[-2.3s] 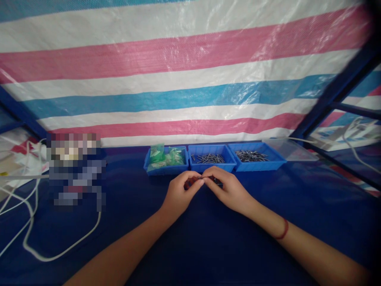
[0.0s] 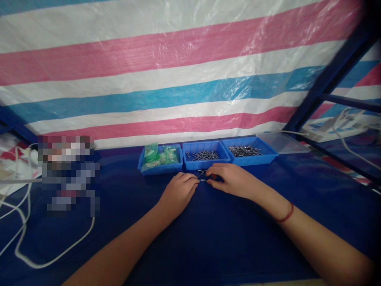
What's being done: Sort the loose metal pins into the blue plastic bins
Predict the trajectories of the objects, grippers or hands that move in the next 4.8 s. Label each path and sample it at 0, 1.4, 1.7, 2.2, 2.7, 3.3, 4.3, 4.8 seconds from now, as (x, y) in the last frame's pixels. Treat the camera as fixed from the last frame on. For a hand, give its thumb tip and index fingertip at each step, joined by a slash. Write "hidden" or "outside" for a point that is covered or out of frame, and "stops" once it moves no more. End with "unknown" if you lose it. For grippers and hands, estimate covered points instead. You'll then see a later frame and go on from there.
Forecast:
thin metal pin: (201, 180) (196, 176) (200, 172) hidden hidden hidden hidden hidden
thin metal pin: hidden hidden hidden (199, 175) (197, 171) (197, 175) (240, 138) hidden
left hand: (197, 184)/(201, 185) (192, 177)/(194, 175) (192, 177)/(194, 175) (198, 187)/(196, 183) (193, 178)/(194, 177) (197, 182)/(197, 182) (205, 191)/(209, 185) (196, 189)/(199, 189)
right hand: (210, 181)/(206, 178) (198, 179)/(197, 184) (200, 174)/(201, 177) (250, 134)/(245, 139) (207, 169)/(205, 169) (199, 174)/(197, 178) (244, 143)/(243, 141) (206, 175)/(202, 176)

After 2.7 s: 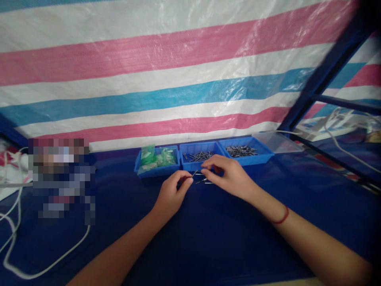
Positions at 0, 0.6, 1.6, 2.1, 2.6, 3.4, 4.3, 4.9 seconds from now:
thin metal pin: (195, 173) (194, 177) (236, 139) hidden hidden hidden hidden hidden
left hand: (190, 180)/(192, 179) (195, 184)/(195, 184) (202, 193)/(207, 186) (194, 191)/(197, 191) (189, 182)/(189, 174) (187, 177)/(190, 175) (193, 182)/(195, 179) (227, 201)/(230, 188)
right hand: (204, 171)/(202, 171) (196, 177)/(195, 180) (240, 144)/(239, 142) (203, 177)/(200, 178) (197, 182)/(193, 183) (190, 184)/(189, 187) (198, 172)/(202, 174) (232, 147)/(233, 142)

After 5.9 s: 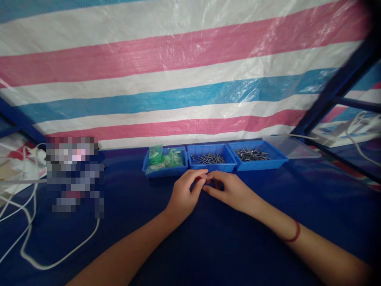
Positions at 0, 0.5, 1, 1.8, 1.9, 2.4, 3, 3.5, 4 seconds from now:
thin metal pin: hidden (204, 174) (206, 175) (241, 141) hidden hidden hidden hidden hidden
left hand: (204, 180)/(208, 172) (202, 179)/(202, 167) (206, 180)/(208, 181) (205, 194)/(203, 179) (203, 193)/(204, 180) (201, 187)/(201, 188) (206, 184)/(206, 184) (205, 182)/(206, 182) (203, 180)/(202, 181)
right hand: (206, 188)/(204, 184) (207, 176)/(206, 177) (209, 176)/(209, 177) (246, 147)/(244, 148) (252, 145)/(253, 144) (216, 181)/(213, 184) (208, 184)/(205, 183) (207, 179)/(207, 181) (209, 178)/(208, 178)

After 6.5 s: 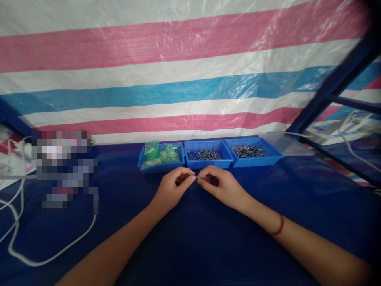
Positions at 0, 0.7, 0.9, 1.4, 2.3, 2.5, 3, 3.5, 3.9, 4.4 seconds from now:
thin metal pin: hidden (209, 172) (211, 172) (201, 181) (199, 176) (198, 176) (202, 170) hidden hidden hidden
left hand: (193, 178)/(194, 176) (204, 184)/(207, 173) (207, 183)/(210, 173) (199, 182)/(200, 183) (195, 176)/(196, 175) (196, 177)/(197, 174) (196, 176)/(197, 172) (199, 181)/(201, 180) (206, 196)/(195, 202) (205, 198)/(197, 199)
right hand: (200, 180)/(200, 181) (252, 137)/(255, 135) (242, 142)/(242, 137) (205, 186)/(203, 186) (200, 181)/(199, 187) (200, 182)/(199, 187) (211, 168)/(210, 175) (253, 141)/(254, 146) (219, 167)/(231, 182) (202, 186)/(209, 191)

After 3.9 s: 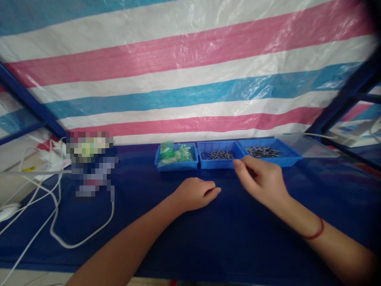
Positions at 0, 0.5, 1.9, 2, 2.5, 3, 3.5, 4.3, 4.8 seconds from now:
blue plastic bin: (177, 159) (177, 159) (176, 196) (177, 194) (240, 189) (249, 180) (284, 159) (175, 155) (175, 156)
bunch of small green plastic bags: (175, 153) (175, 153) (178, 190) (177, 189) (212, 195) (224, 199) (246, 198) (238, 210) (228, 209)
left hand: (221, 192)/(210, 198) (220, 194)/(211, 196) (171, 213)/(175, 190) (173, 218)/(175, 181) (225, 208)/(193, 161) (235, 218)/(227, 186) (253, 222)/(235, 178) (172, 164)/(179, 160) (186, 179)/(195, 162)
right hand: (234, 163)/(247, 178) (217, 184)/(224, 189) (198, 223)/(196, 172) (199, 223)/(197, 173) (240, 189)/(231, 157) (238, 191)/(222, 165) (275, 172)/(255, 138) (217, 237)/(199, 199) (241, 247)/(219, 187)

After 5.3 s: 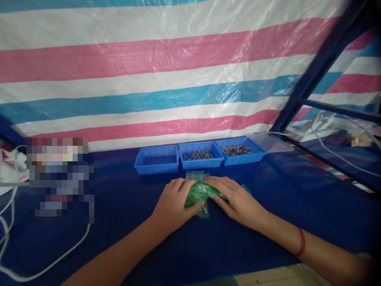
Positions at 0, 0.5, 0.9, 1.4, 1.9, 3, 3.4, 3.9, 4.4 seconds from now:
blue plastic bin: (201, 156) (201, 156) (199, 157) (229, 156) (206, 177) (196, 183) (209, 174) (196, 146) (198, 154)
bunch of small green plastic bags: (204, 193) (210, 194) (213, 198) (212, 196) (206, 209) (216, 204) stops
pile of metal pins: (198, 155) (198, 155) (198, 155) (227, 153) (204, 183) (207, 187) stops
left hand: (203, 203)/(197, 185) (191, 192)/(187, 189) (189, 189)/(186, 190) (182, 179)/(176, 162) (197, 185)/(200, 173) (202, 194)/(202, 184) (202, 192)/(198, 174) (202, 192)/(196, 170) (204, 194)/(200, 175)
right hand: (213, 197)/(203, 184) (229, 177)/(228, 164) (214, 161)/(209, 160) (263, 157)/(246, 153) (227, 188)/(205, 196) (186, 187)/(174, 174) (198, 171)/(183, 155) (213, 145)/(211, 142) (223, 158)/(212, 157)

